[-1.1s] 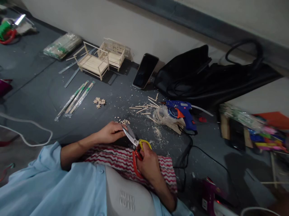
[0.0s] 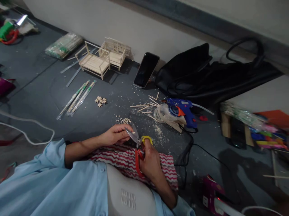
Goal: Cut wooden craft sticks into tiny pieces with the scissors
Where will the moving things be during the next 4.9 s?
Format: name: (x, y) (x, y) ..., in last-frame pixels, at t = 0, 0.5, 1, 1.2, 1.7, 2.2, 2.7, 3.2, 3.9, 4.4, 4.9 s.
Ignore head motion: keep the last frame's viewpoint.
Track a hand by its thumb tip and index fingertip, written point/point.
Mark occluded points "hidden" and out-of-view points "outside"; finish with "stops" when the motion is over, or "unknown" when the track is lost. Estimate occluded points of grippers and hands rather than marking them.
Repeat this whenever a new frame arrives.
right hand: (140, 151)/(140, 142) (140, 151)/(139, 141) (138, 151)/(139, 142) (139, 151)/(139, 143) (138, 150)/(139, 142) (138, 150)/(139, 142) (138, 151)/(140, 143) (138, 151)/(140, 144) (138, 154)/(139, 144) (139, 154)/(139, 148) (141, 155)/(138, 150)

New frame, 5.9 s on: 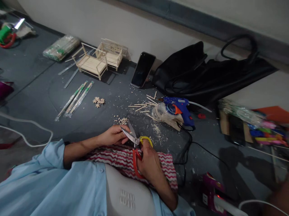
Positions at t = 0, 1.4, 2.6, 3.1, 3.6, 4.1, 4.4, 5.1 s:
short wooden stick piece: (129, 133) (129, 131) (128, 125) (127, 125) (129, 129) (129, 131) (130, 133) (128, 134)
left hand: (129, 133)/(129, 136) (128, 132)/(129, 132) (128, 125)/(127, 126) (129, 127)/(127, 126) (127, 131)/(129, 131) (127, 131)/(131, 132) (127, 133)/(130, 133) (128, 136)/(127, 139)

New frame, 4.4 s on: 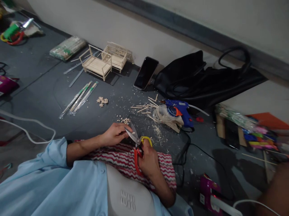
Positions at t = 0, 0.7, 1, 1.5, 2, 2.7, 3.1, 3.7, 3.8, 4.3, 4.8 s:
scissors with red and yellow handles: (138, 142) (137, 142) (138, 140) (137, 139) (142, 136) (165, 140) (159, 137) (157, 136) (157, 136) (155, 135) (155, 134)
left hand: (130, 133)/(133, 133) (131, 135)/(130, 139) (132, 135)/(132, 134) (135, 125)/(129, 135) (130, 129)/(125, 134) (147, 145)/(153, 141) (125, 140)/(130, 134) (83, 100)/(86, 101) (84, 100)/(87, 101) (89, 101)/(90, 103) (102, 114)/(105, 113)
right hand: (138, 149)/(139, 143) (137, 150)/(138, 144) (138, 149)/(139, 145) (136, 146)/(141, 140) (143, 143)/(147, 141) (159, 145)/(159, 143) (155, 145)/(156, 142) (152, 142)/(155, 140) stops

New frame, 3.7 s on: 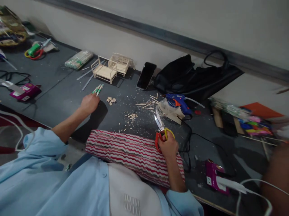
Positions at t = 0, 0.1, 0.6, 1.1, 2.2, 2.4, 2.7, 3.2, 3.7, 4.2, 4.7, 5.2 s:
bunch of wooden snowflake cutouts: (111, 100) (111, 100) (111, 100) (111, 100) (111, 100) (111, 100) (112, 102) (106, 105) (102, 108) stops
left hand: (96, 100)/(97, 102) (96, 101)/(98, 102) (100, 101)/(100, 104) (112, 112)/(114, 112) (110, 113)/(113, 112) (110, 106)/(113, 101) (114, 104)/(116, 100) (105, 107)/(108, 102) (104, 111)/(106, 106) (97, 111)/(101, 103) (98, 110)/(103, 106) (99, 108)/(103, 107)

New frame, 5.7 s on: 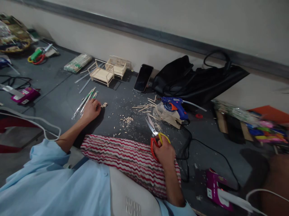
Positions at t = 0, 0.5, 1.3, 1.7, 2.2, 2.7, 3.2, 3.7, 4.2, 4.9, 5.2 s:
scissors with red and yellow handles: (155, 133) (155, 133) (154, 134) (153, 135) (157, 135) (163, 136) (162, 141) (162, 133) (146, 124) (144, 129) (142, 130)
red and white zigzag cloth: (131, 160) (131, 160) (131, 160) (131, 160) (133, 160) (130, 154) (130, 155) (132, 157) stops
single wooden snowflake cutout: (105, 104) (106, 104) (115, 105) (119, 105) stops
left hand: (99, 106)/(101, 106) (104, 106)/(104, 105) (110, 106)/(113, 106) (118, 110)/(120, 107) (105, 146)/(115, 144) (110, 136)/(119, 136) (105, 139)/(113, 138) (111, 111)/(113, 113) (110, 114)/(111, 115) (133, 119)/(131, 118) (131, 121)/(131, 120)
right hand: (155, 141)/(156, 136) (154, 140)/(156, 137) (153, 141)/(155, 139) (152, 142)/(154, 139) (153, 140)/(158, 138) (159, 142)/(163, 142) (159, 145)/(162, 146) (153, 136)/(156, 133) (142, 129)/(145, 129) (144, 134)/(147, 131) (143, 135)/(145, 132)

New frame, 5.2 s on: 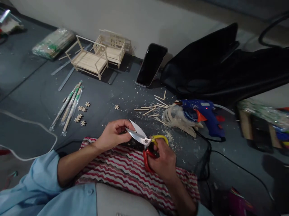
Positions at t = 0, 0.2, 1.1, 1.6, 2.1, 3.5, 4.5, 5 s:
scissors with red and yellow handles: (147, 142) (146, 142) (155, 135) (147, 141) (146, 140) (145, 140) (154, 140) (147, 142)
left hand: (133, 135)/(133, 132) (132, 134)/(132, 132) (121, 120)/(122, 120) (132, 127)/(131, 126) (134, 132)/(131, 126) (133, 135)/(126, 122) (134, 134)/(125, 122) (134, 136)/(128, 124)
right hand: (149, 148)/(151, 145) (148, 149)/(152, 149) (150, 142)/(157, 146) (148, 147)/(152, 148) (146, 146)/(151, 143) (148, 147)/(150, 143) (155, 147)/(155, 147) (150, 146)/(153, 149)

